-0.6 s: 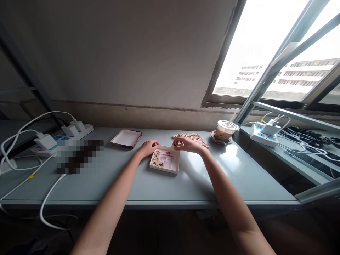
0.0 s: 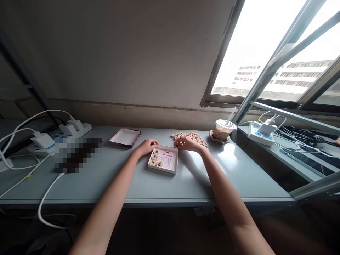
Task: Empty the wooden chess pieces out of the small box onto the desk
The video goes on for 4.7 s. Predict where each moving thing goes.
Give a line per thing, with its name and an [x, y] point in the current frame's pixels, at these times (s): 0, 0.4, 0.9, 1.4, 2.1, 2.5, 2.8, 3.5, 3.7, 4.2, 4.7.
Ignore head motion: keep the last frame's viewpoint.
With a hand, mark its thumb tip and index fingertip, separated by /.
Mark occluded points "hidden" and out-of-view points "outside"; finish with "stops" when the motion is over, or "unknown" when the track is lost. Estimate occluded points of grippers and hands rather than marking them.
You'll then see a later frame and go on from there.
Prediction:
round wooden chess piece: hidden [156, 152] [157, 153] [170, 134] [168, 135] [168, 135] hidden hidden hidden hidden hidden
round wooden chess piece: hidden hidden hidden hidden [154, 154] [162, 146] [171, 138] hidden hidden hidden hidden
round wooden chess piece: hidden hidden hidden hidden hidden [158, 165] [158, 165] [162, 153] [172, 140] hidden hidden
round wooden chess piece: [153, 162] [153, 162] [153, 162] [153, 162] [153, 162] [153, 162] [153, 162] [153, 162] [153, 162] [151, 161] [172, 142]
right hand: [178, 148]/[175, 147] [173, 145]/[170, 143] [159, 156]/[156, 151] [172, 137]/[170, 134] [156, 160]/[154, 155] [162, 151]/[161, 147] [173, 140]/[172, 137] [163, 158]/[161, 154] [172, 142]/[172, 139] [154, 166]/[150, 161] [171, 145]/[172, 142]

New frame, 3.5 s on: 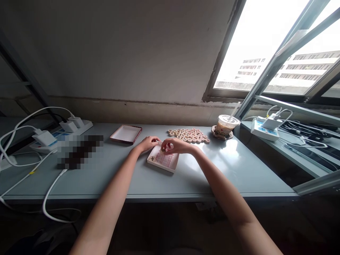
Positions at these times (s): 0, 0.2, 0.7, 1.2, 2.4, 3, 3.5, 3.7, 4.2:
folded red-printed chessboard sheet: [165, 159] [165, 159] [165, 159] [165, 159] [166, 151] [191, 162] [182, 161] [169, 151] [162, 150]
round wooden chess piece: [163, 149] [173, 136] hidden hidden hidden hidden hidden hidden hidden
round wooden chess piece: [152, 159] [152, 159] [152, 157] [173, 138] hidden hidden hidden hidden hidden
left hand: [159, 143]/[162, 144] [159, 144]/[162, 144] [158, 144]/[161, 144] [159, 143]/[161, 144] [155, 140]/[156, 141] [153, 134]/[154, 136] [155, 136]/[155, 138] [159, 136]/[159, 138] [162, 146]/[162, 138]
right hand: [165, 154]/[162, 151] [174, 138]/[174, 135] [156, 162]/[152, 158] [173, 141]/[174, 139] [171, 151]/[176, 151] [198, 155]/[201, 145] [190, 158]/[185, 151] [176, 148]/[173, 142] [169, 150]/[168, 145]

